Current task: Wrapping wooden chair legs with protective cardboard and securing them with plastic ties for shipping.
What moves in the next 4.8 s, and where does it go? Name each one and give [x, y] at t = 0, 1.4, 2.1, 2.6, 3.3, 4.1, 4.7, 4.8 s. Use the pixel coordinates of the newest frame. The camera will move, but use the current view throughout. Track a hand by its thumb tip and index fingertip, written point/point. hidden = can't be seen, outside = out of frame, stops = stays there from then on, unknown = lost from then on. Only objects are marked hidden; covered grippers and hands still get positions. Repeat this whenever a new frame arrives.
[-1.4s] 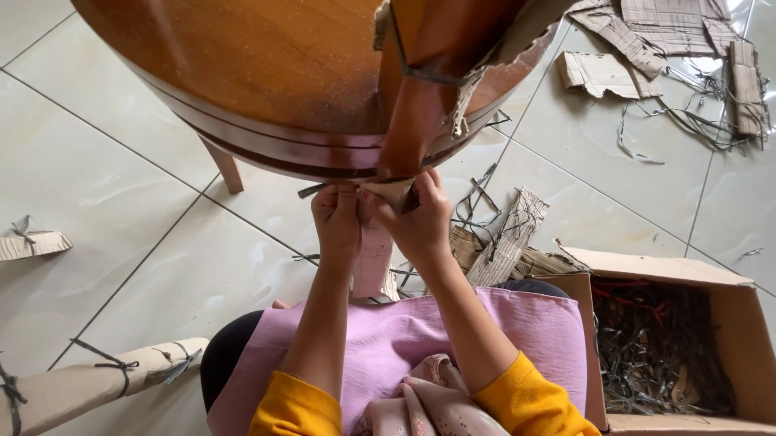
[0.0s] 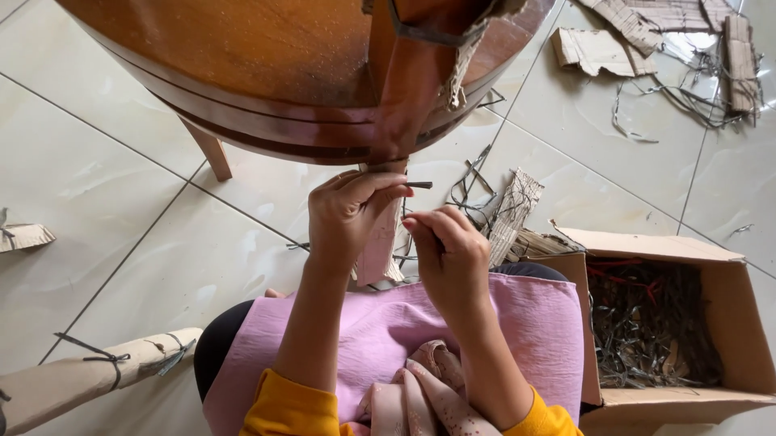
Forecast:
black plastic tie: [400, 185] [401, 197] [401, 181] [388, 189] [370, 194] [405, 171] [400, 195] [397, 195]
left hand: [408, 189]/[407, 181] [397, 183]/[405, 171] [371, 193]/[385, 196] [371, 201]/[376, 205] [387, 208]/[365, 191] [424, 173]/[426, 168] [425, 180]/[439, 169] [424, 180]/[437, 170]
right hand: [410, 219]/[405, 219] [440, 186]/[404, 191] [419, 182]/[405, 192] [435, 182]/[413, 186] [415, 161]/[430, 186] [454, 162]/[476, 203] [444, 177]/[445, 175] [442, 178]/[442, 180]

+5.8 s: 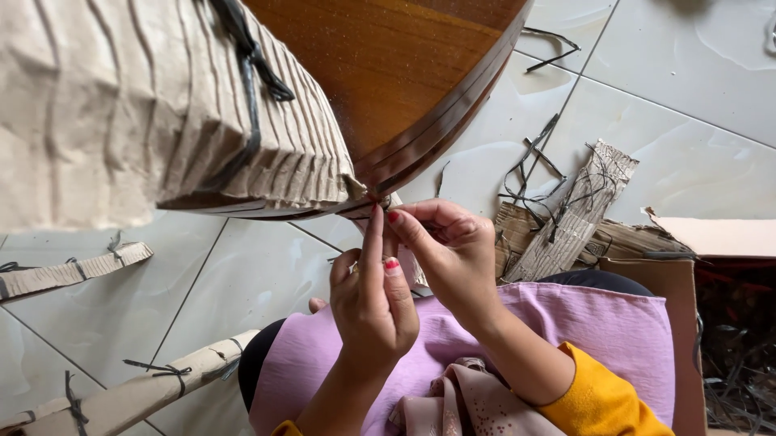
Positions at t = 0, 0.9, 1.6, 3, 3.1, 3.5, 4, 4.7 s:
black plastic tie: [382, 205] [385, 222] [381, 203] stops
black plastic tie: hidden hidden hidden hidden hidden hidden [446, 247] [448, 217]
corrugated cardboard leg wrap: [398, 246] [398, 246] [398, 246] [390, 237] [395, 242] [398, 238] [400, 229] [393, 218]
left hand: [394, 264]/[374, 216] [370, 229]/[351, 264] [406, 327]/[415, 301] [426, 299]/[410, 278] [428, 299]/[414, 275] [428, 298]/[422, 272] [421, 276]/[418, 259] [405, 259]/[384, 250]
right hand: [395, 223]/[391, 214] [413, 214]/[414, 208] [476, 265]/[471, 248] [439, 271]/[444, 269] [439, 280]/[443, 276] [461, 283]/[464, 262] [454, 255]/[434, 247] [476, 207]/[461, 217]

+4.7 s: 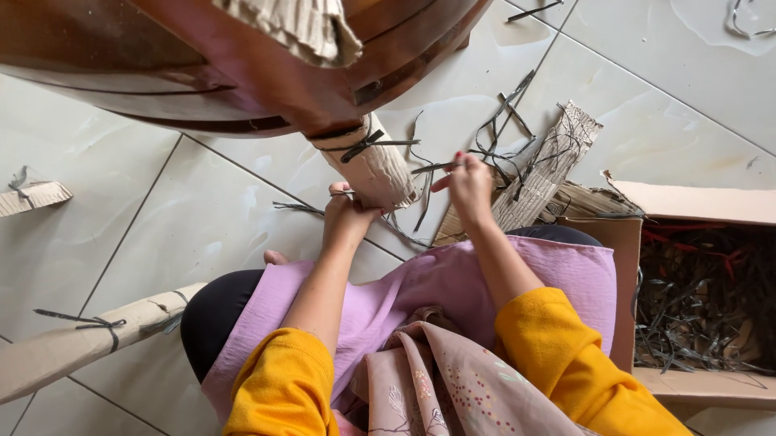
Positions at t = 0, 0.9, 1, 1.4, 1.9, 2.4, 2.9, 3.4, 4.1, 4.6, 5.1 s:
black plastic tie: [427, 170] [424, 210] [404, 201] [396, 206] [392, 205] [405, 207] [406, 200] [405, 209] [400, 218] [390, 208] [386, 202]
left hand: [380, 211]/[357, 202] [370, 207]/[357, 198] [369, 207]/[357, 198] [380, 217]/[355, 196] [372, 217]/[362, 213] [367, 220]/[366, 227] [379, 226]/[360, 207] [390, 240]/[376, 219] [391, 226]/[372, 219] [393, 231]/[374, 217] [374, 212]/[366, 216]
right hand: [456, 160]/[440, 170] [423, 218]/[426, 197] [413, 217]/[409, 194] [401, 199]/[405, 197] [400, 203]/[406, 201] [406, 217]/[402, 196] [403, 208]/[405, 199] [402, 220]/[396, 204] [403, 210]/[405, 205] [394, 211]/[408, 209] [400, 208]/[404, 198]

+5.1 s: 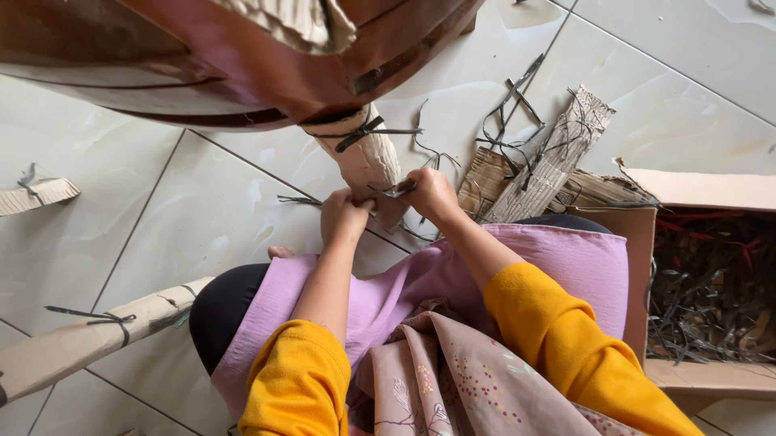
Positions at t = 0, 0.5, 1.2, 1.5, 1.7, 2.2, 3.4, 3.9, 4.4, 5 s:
black plastic tie: [386, 191] [383, 184] [385, 187] [385, 189] [385, 187] [378, 182] [412, 174] [405, 174] [392, 162] [365, 178]
corrugated cardboard leg wrap: [367, 166] [367, 159] [366, 157] [364, 154] [365, 154] [363, 137] [376, 159] [372, 157] [367, 154] [373, 145]
left hand: [374, 201]/[365, 205] [376, 194]/[365, 203] [373, 203]/[366, 203] [371, 199]/[362, 195] [369, 197]/[359, 193] [386, 192]/[373, 198] [375, 206]/[371, 200] [374, 197]/[367, 189] [375, 201]/[353, 176] [378, 175]/[345, 157]
right hand: [400, 197]/[404, 186] [392, 193]/[400, 179] [403, 185]/[407, 185] [405, 185]/[400, 178] [400, 187]/[398, 174] [395, 178]/[406, 189] [401, 192]/[410, 172] [399, 180]/[402, 161] [396, 175]/[395, 160] [422, 129]/[422, 115]

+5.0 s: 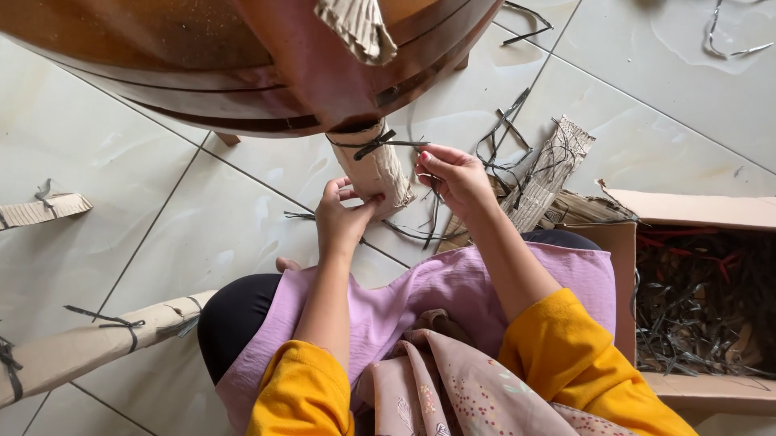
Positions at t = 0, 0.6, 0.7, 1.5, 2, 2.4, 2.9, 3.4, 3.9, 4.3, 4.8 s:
black plastic tie: [370, 201] [359, 202] [355, 193] [323, 172] [330, 175] [327, 194] [349, 212] [394, 194] [391, 183] [389, 187] [377, 194]
corrugated cardboard leg wrap: [377, 172] [372, 167] [372, 167] [369, 169] [368, 170] [365, 170] [356, 168] stops
left hand: [382, 199]/[351, 182] [368, 186]/[354, 167] [357, 183]/[350, 166] [312, 169]/[315, 162] [320, 183]/[320, 176] [310, 220]/[315, 206] [356, 218]/[361, 222] [373, 201]/[387, 195] [377, 193]/[386, 184] [380, 191]/[387, 188] [379, 192]/[383, 192]
right hand: [421, 157]/[421, 146] [364, 181]/[386, 137] [354, 181]/[378, 139] [350, 190]/[355, 159] [349, 186]/[354, 163] [340, 180]/[367, 149] [322, 186]/[362, 184] [390, 156]/[372, 158] [389, 191]/[385, 192] [384, 203]/[380, 210] [391, 187]/[380, 190]

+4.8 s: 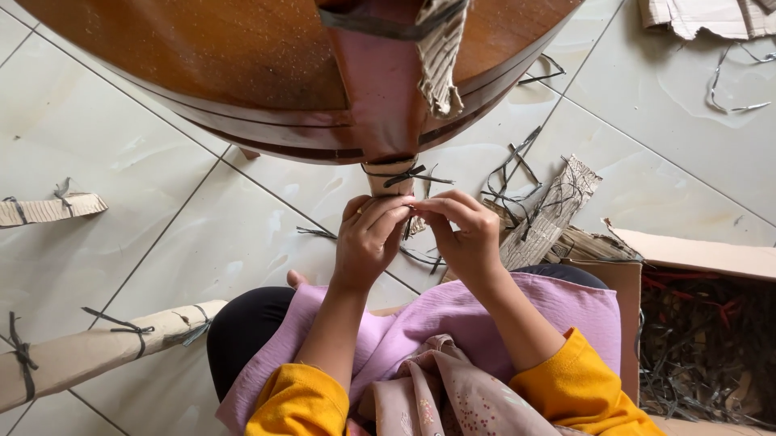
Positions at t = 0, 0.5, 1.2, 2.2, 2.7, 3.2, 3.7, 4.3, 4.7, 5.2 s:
black plastic tie: [410, 211] [409, 202] [401, 207] [399, 201] [398, 210] [408, 203] [417, 196] [415, 196] [413, 195] [408, 195]
left hand: [411, 209]/[415, 209] [409, 212]/[419, 212] [402, 211]/[401, 213] [394, 209]/[392, 218] [402, 209]/[399, 204] [411, 203]/[420, 205] [411, 199]/[408, 199] [408, 202]/[415, 198] [406, 200]/[413, 196] [406, 197]/[409, 191]
right hand: [424, 205]/[415, 207] [412, 210]/[406, 205] [402, 214]/[406, 207] [424, 171]/[423, 189] [421, 170]/[416, 192] [418, 171]/[414, 196] [427, 201]/[428, 210] [424, 201]/[419, 198] [426, 191]/[417, 194] [416, 188]/[414, 198]

